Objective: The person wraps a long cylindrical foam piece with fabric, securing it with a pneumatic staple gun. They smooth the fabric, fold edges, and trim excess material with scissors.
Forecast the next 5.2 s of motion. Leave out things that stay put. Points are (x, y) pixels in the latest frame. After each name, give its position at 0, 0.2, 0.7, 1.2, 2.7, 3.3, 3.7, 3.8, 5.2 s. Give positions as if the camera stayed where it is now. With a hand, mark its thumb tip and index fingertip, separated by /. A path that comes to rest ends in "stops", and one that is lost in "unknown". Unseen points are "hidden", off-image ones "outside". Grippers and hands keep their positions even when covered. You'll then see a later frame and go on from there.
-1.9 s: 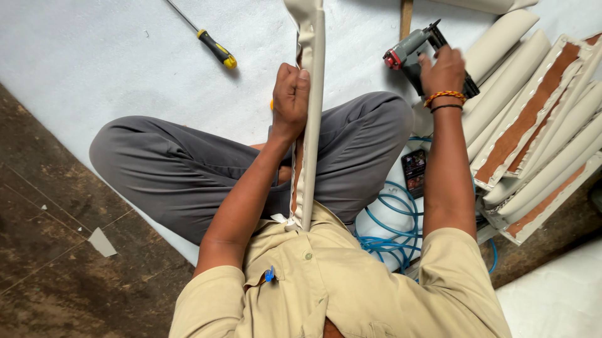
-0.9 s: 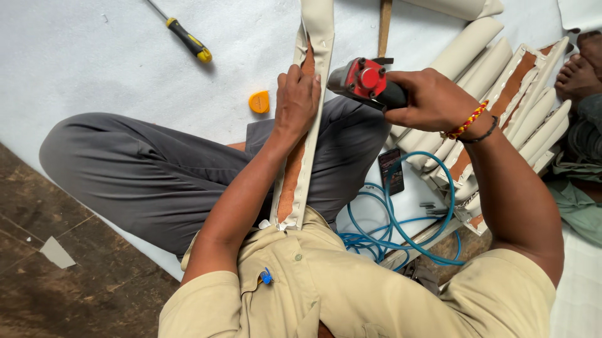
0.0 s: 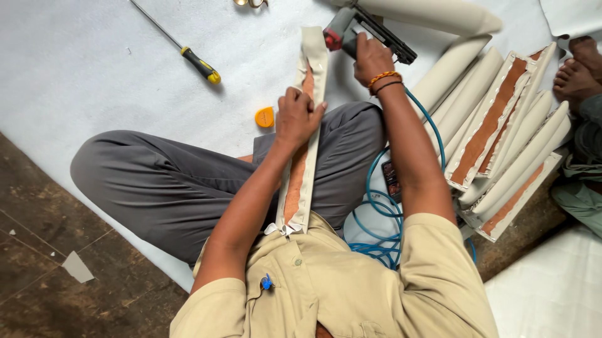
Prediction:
long beige fabric-wrapped foam panel: (305, 131) (305, 136) (281, 118) (259, 121) (265, 115) (273, 130) (274, 130) (274, 131) (266, 131)
grey and red pneumatic staple gun: (362, 38) (359, 49) (355, 53) (355, 53) (353, 45) (360, 37) (308, 84) (298, 90) (333, 46)
left hand: (323, 106)/(308, 112) (322, 110)/(309, 115) (271, 103)/(274, 116) (249, 118)/(257, 129) (260, 98)/(259, 115) (276, 103)/(270, 115) (275, 105)/(272, 113) (275, 104)/(271, 110) (263, 119)/(262, 130)
right hand: (357, 60)/(360, 37) (348, 75)/(353, 53) (268, 161)/(300, 107) (259, 171)/(277, 101) (326, 72)/(344, 56) (354, 55)/(361, 38) (326, 99)/(314, 80) (317, 104)/(303, 83) (257, 159)/(280, 116)

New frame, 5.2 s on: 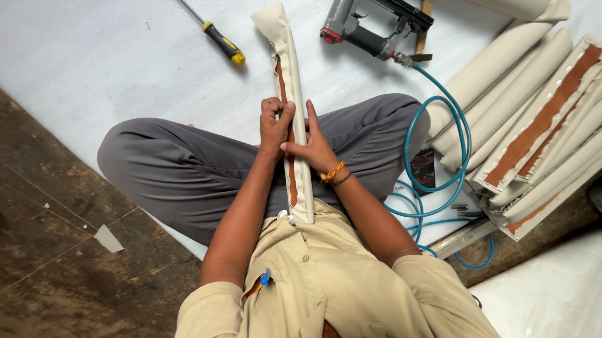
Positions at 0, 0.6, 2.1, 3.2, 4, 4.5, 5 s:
long beige fabric-wrapped foam panel: (293, 117) (291, 116) (299, 116) (167, 156) (206, 123) (201, 135) (151, 299)
grey and red pneumatic staple gun: (376, 23) (376, 23) (336, 96) (377, 26) stops
left hand: (291, 104)/(289, 114) (292, 104)/(290, 115) (304, 105)/(288, 82) (126, 141)/(136, 109) (152, 87)/(185, 75) (38, 55)/(117, 70) outside
right hand: (284, 147)/(309, 101) (291, 139)/(307, 92) (352, 117)/(345, 95) (286, 172)/(270, 139) (268, 219)/(277, 175) (280, 218)/(290, 207) (285, 247)/(292, 253)

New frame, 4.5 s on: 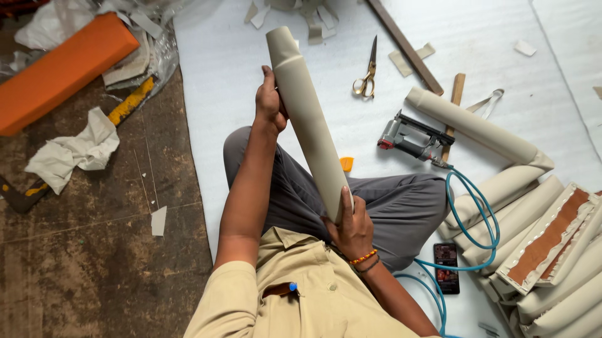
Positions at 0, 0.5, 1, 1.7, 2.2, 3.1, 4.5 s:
long beige fabric-wrapped foam panel: (310, 124) (269, 155) (189, 205) (293, 157) (293, 128) (320, 125) (326, 127)
brass-handled scissors: (370, 72) (370, 72) (370, 72) (370, 72) (370, 72) (414, 133) (355, 220)
left hand: (264, 63)/(287, 82) (206, 102)/(237, 128) (93, 181)/(170, 153) (305, 172)/(298, 147) (299, 129)/(296, 126) (319, 114)/(314, 112) (340, 183)/(343, 177)
right hand: (325, 219)/(347, 188) (330, 226)/(346, 205) (300, 266)/(337, 226) (415, 229)/(410, 222) (370, 93)/(374, 89) (393, 153)/(394, 157) (366, 232)/(356, 253)

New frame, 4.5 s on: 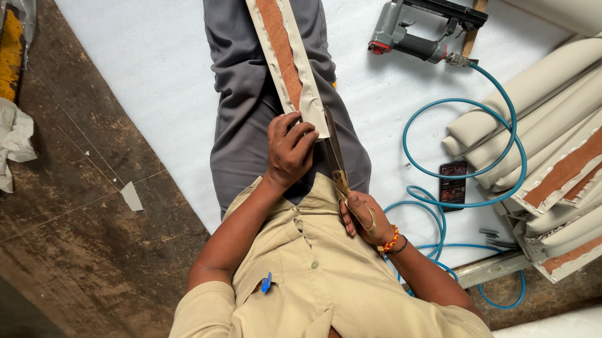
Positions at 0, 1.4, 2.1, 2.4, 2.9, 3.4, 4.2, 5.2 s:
long beige fabric-wrapped foam panel: (282, 49) (287, 50) (287, 47) (287, 49) (280, 31) outside (238, 56) (266, 83)
brass-handled scissors: (340, 177) (373, 138) (369, 133) (395, 142) (386, 129) (405, 119) (403, 198) (381, 187)
beige fabric scrap: hidden (344, 102) (369, 83) (164, 10) (147, 30) stops
left hand: (314, 138)/(315, 132) (338, 90)/(341, 92) (359, 66)/(370, 64) (229, 30)/(217, 10) (280, 55)/(273, 47) outside/(255, 8) (320, 133)/(322, 118) (347, 156)/(342, 141)
right hand: (353, 192)/(344, 212) (366, 159)/(398, 161) (368, 154)/(391, 160) (383, 162)/(391, 174) (378, 150)/(383, 164) (396, 141)/(393, 154) (402, 217)/(403, 226) (391, 212)/(408, 212)

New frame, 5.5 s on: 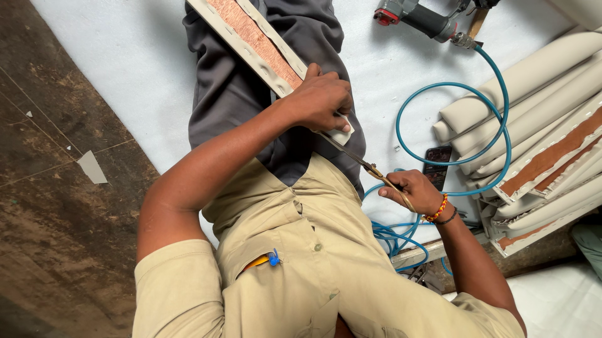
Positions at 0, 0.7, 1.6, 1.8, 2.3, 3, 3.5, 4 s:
long beige fabric-wrapped foam panel: (259, 47) (259, 46) (250, 25) (251, 25) (251, 19) (266, 27) stops
brass-handled scissors: (371, 169) (367, 168) (350, 189) (341, 179) (336, 169) (374, 158) (349, 123) (340, 129)
beige fabric scrap: hidden hidden (330, 111) (327, 113) (333, 114) (329, 70) (361, 89) (356, 73)
left hand: (346, 135)/(339, 118) (349, 132)/(340, 118) (317, 108)/(317, 101) (319, 112)/(317, 107) (323, 115)/(320, 111) (323, 60)/(314, 58) (364, 78)/(358, 67) (364, 60)/(357, 51)
right hand: (378, 194)/(398, 195) (370, 190)/(395, 191) (387, 193)/(367, 222) (373, 183)/(356, 214) (367, 172)/(353, 201) (358, 198)/(389, 183) (333, 159)/(370, 148) (331, 153)/(359, 155)

